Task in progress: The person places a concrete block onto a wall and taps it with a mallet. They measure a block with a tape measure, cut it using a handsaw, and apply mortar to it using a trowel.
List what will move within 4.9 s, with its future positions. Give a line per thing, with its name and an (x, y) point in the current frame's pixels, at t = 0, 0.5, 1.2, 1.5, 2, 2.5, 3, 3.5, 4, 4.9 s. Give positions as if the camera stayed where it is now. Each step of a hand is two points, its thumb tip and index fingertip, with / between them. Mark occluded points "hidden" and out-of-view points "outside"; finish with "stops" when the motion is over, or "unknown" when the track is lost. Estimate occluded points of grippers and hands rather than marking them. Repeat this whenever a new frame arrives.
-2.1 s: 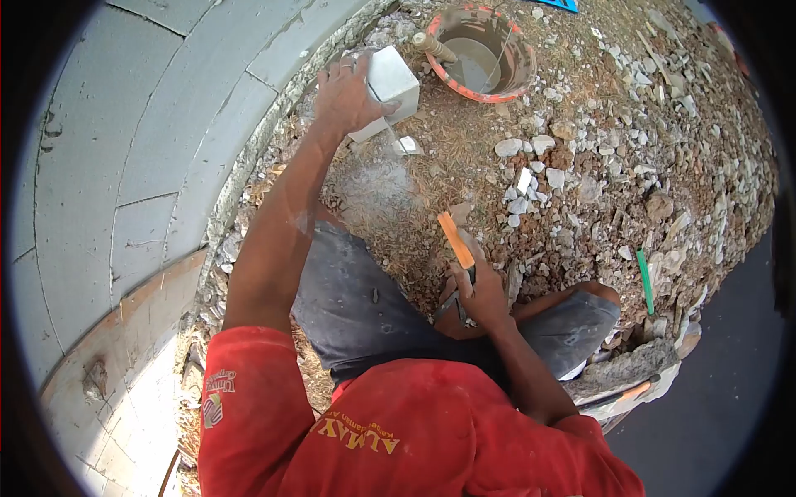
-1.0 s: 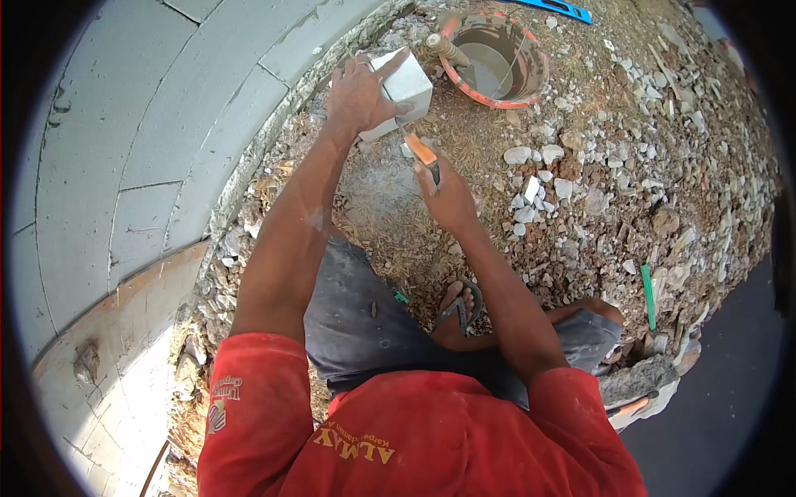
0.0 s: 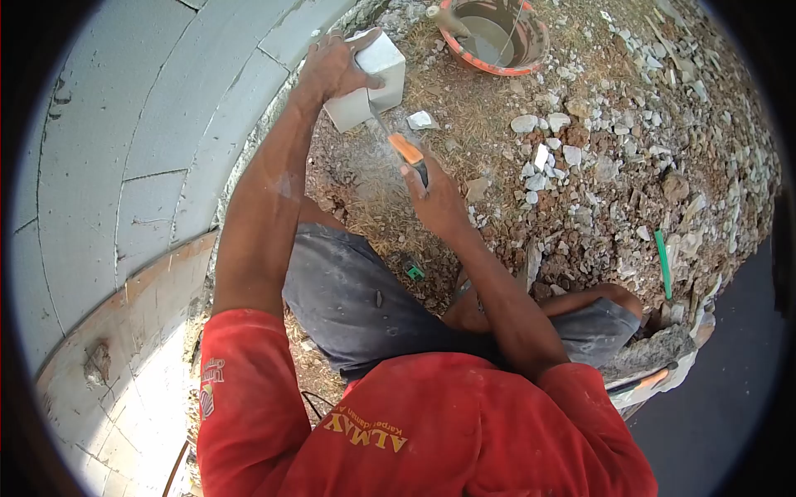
white concrete block: (369, 81) (372, 77) (379, 102) (390, 112) (385, 107) (380, 95) (403, 66) (417, 69) (413, 57) (388, 98)
handsaw with orange handle: (396, 138) (406, 162) (414, 180) (416, 180) (414, 180) (413, 163) (443, 168) (432, 143) (438, 144) (584, 255)
left hand: (375, 80)/(378, 28) (379, 81)/(383, 27) (385, 94)/(390, 41) (399, 101)/(403, 54) (394, 84)/(395, 47) (387, 85)/(389, 33) (410, 65)/(408, 14) (424, 75)/(428, 22) (418, 63)/(417, 12) (382, 81)/(339, 50)
right hand: (407, 167)/(424, 140) (426, 199)/(442, 174) (435, 221)/(449, 192) (432, 222)/(448, 201) (422, 223)/(432, 208) (420, 202)/(436, 178) (449, 204)/(463, 179) (440, 181)/(452, 163) (446, 187)/(458, 168) (611, 321)/(623, 301)

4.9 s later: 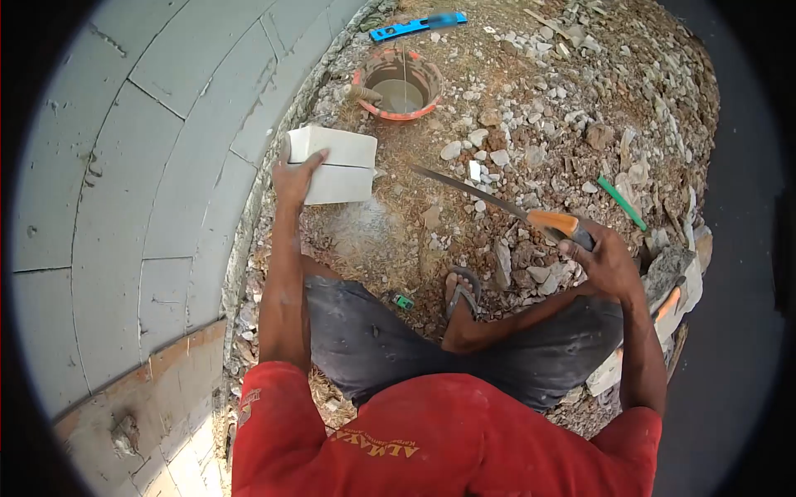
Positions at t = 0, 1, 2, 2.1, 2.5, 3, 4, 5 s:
white concrete block: (333, 163) (345, 196) (283, 153) (271, 157) (299, 276) (260, 282) (298, 218) (315, 210)
handsaw with orange handle: (512, 209) (415, 174) stops
trowel with wooden handle: (372, 96) (372, 96) (372, 96) (372, 96) (372, 96) (372, 96) (395, 110) (420, 112)
left hand: (325, 151)/(290, 138) (321, 206)/(326, 212) (270, 207)/(281, 180) (245, 224)/(260, 197) (272, 274)/(287, 256) (226, 293)/(233, 269) (266, 216)/(278, 202) (281, 208)/(294, 193)
right hand: (562, 245)/(568, 227) (454, 168)/(460, 155) (293, 98)/(301, 84) (271, 99)/(283, 89) (253, 231)/(263, 208) (396, 49)/(385, 52) (392, 118)/(405, 94) (434, 109)/(428, 105)

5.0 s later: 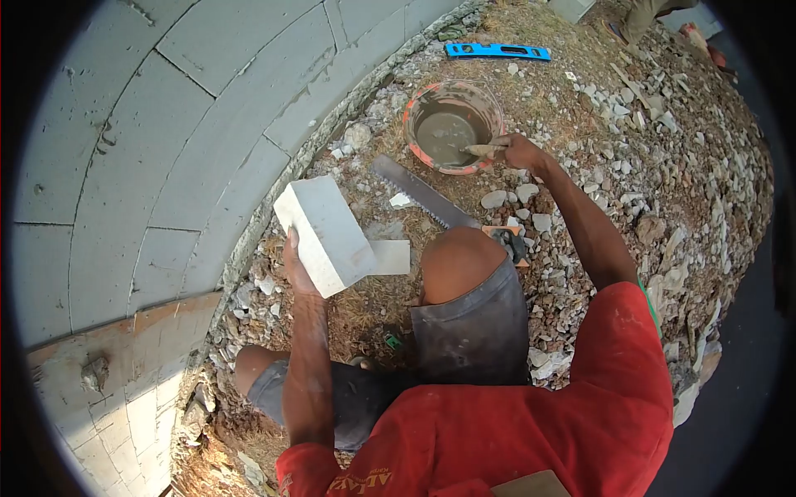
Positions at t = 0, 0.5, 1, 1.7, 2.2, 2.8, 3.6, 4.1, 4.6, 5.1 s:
white concrete block: (326, 234) (403, 165) (439, 137) (438, 136) (432, 122) (401, 172) (370, 251) (360, 191) (377, 255) (383, 249)
trowel with wooden handle: (473, 150) (476, 138) (487, 129) (484, 125) (501, 182) (452, 168) (414, 172) (433, 132) (416, 188) (465, 110)
left hand: (290, 225)/(311, 208) (369, 150)/(391, 140) (410, 125)/(436, 114) (403, 129)/(432, 113) (392, 114)/(424, 99) (368, 147)/(404, 144) (332, 220)/(366, 216) (357, 184)/(383, 172) (349, 207)/(388, 199) (331, 221)/(365, 215)
right hand: (488, 153)/(483, 146) (509, 157)/(503, 154) (526, 178)/(534, 149) (544, 155)/(529, 149) (558, 220)/(556, 200) (517, 181)/(522, 176) (463, 141)/(468, 127) (462, 182)/(466, 157) (457, 170)/(436, 150) (501, 116)/(495, 94)

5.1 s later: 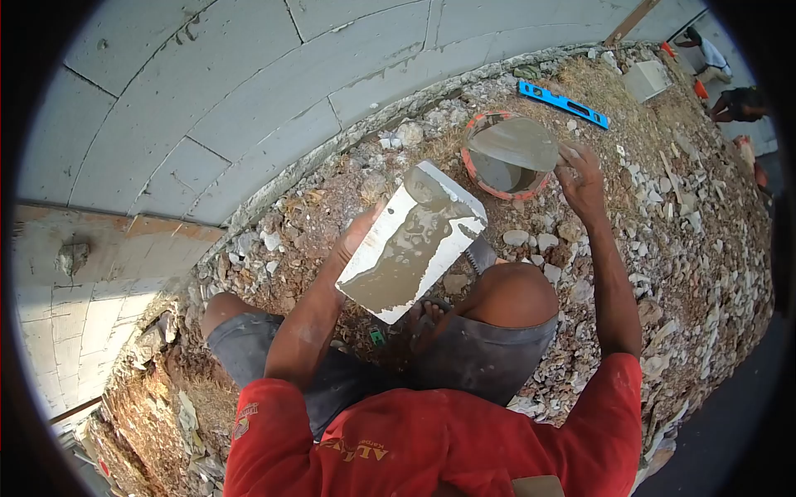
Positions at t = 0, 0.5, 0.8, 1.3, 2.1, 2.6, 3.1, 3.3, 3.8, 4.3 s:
white concrete block: (410, 242) (414, 201) (426, 198) (416, 181) (382, 164) (380, 168) (374, 176) (371, 179) (394, 176) (394, 187)
trowel with wooden handle: (526, 145) (497, 163) (493, 134) (489, 129) (455, 165) (440, 144) (470, 192) (494, 161) (447, 171) (507, 162)
left hand: (373, 197)/(404, 204) (394, 174)/(412, 187) (406, 167)/(429, 178) (390, 153)/(419, 160) (343, 146)/(385, 138) (336, 158)/(381, 140) (358, 165)/(393, 158) (378, 172)/(400, 164) (349, 161)/(390, 148) (352, 171)/(388, 162)
right hand: (556, 162)/(558, 141) (527, 210)/(527, 190) (545, 174)/(536, 151) (539, 189)/(539, 154) (523, 182)/(499, 155) (488, 163)/(483, 174) (510, 203)/(512, 219) (532, 181)/(519, 194) (495, 198)/(487, 212) (523, 175)/(527, 171)

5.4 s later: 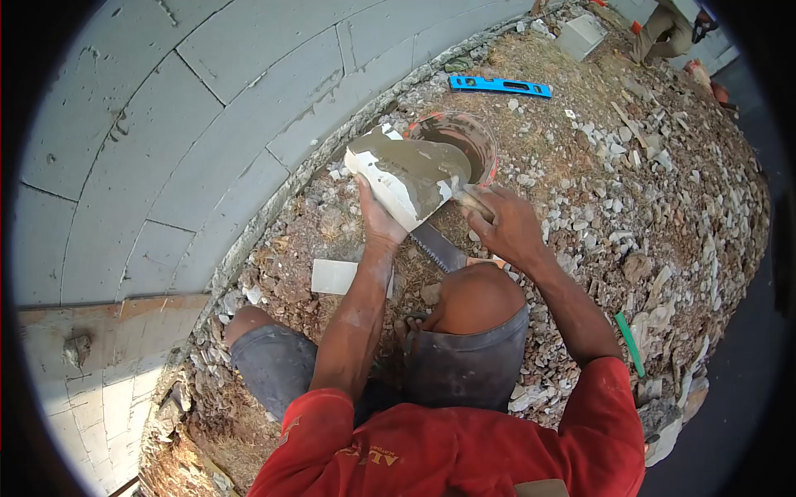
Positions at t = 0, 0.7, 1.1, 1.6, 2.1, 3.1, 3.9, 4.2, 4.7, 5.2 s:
white concrete block: (398, 178) (331, 133) (320, 184) (311, 217) (315, 213) (257, 198) (264, 194) (264, 193) (277, 196) (295, 199)
trowel with wooden handle: (438, 171) (462, 158) (448, 194) (412, 131) (466, 166) (462, 203) (436, 194) (407, 151) (401, 135) (372, 163)
left hand: (356, 171)/(387, 153) (291, 133)/(323, 116) (283, 184)/(309, 164) (272, 226)/(295, 200) (277, 220)/(302, 195) (214, 197)/(249, 173) (225, 190)/(255, 170) (226, 188)/(256, 168) (239, 191)/(268, 172) (259, 188)/(293, 174)
right hand: (471, 211)/(471, 187) (500, 178)/(495, 179) (463, 230)/(469, 221) (428, 121)/(440, 107) (495, 189)/(505, 191) (477, 216)/(493, 222) (452, 203)/(473, 200) (418, 170)/(441, 172) (410, 136)/(428, 137) (371, 195)/(380, 180)

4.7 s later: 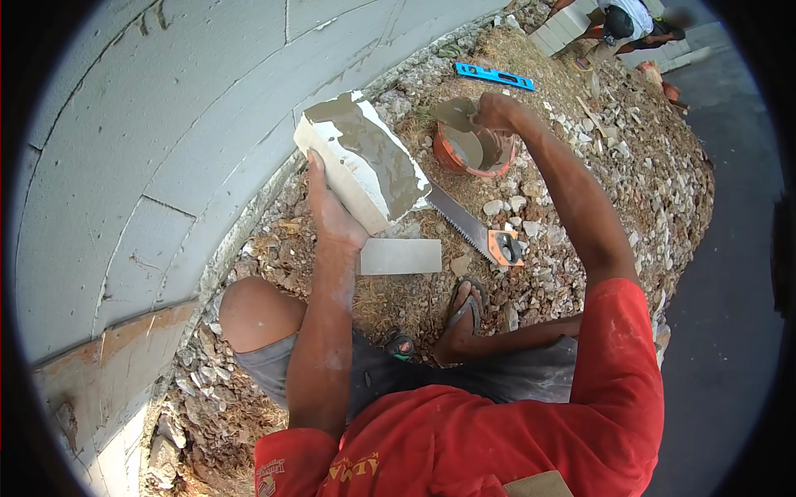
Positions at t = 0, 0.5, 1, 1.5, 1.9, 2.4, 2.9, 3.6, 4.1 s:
white concrete block: (362, 162) (374, 167) (376, 171) (395, 173) (350, 159) (386, 156) (393, 151) (371, 159) (355, 151)
trowel with wooden handle: (461, 114) (464, 138) (455, 145) (438, 133) (513, 147) (503, 115) (467, 107) (515, 175) (460, 137)
left hand: (310, 151)/(342, 132) (324, 151)/(366, 139) (328, 148)/(379, 135) (337, 141)/(388, 130) (300, 143)/(337, 125) (344, 134)/(371, 124) (352, 128)/(375, 119) (319, 140)/(350, 124) (295, 139)/(330, 117)
right hand: (474, 118)/(486, 121) (465, 169)/(468, 155) (468, 175)/(467, 157) (491, 125)/(481, 161) (523, 162)/(532, 163) (523, 122)/(521, 121) (478, 117)/(478, 119) (528, 170)/(534, 185) (466, 128)/(457, 139)

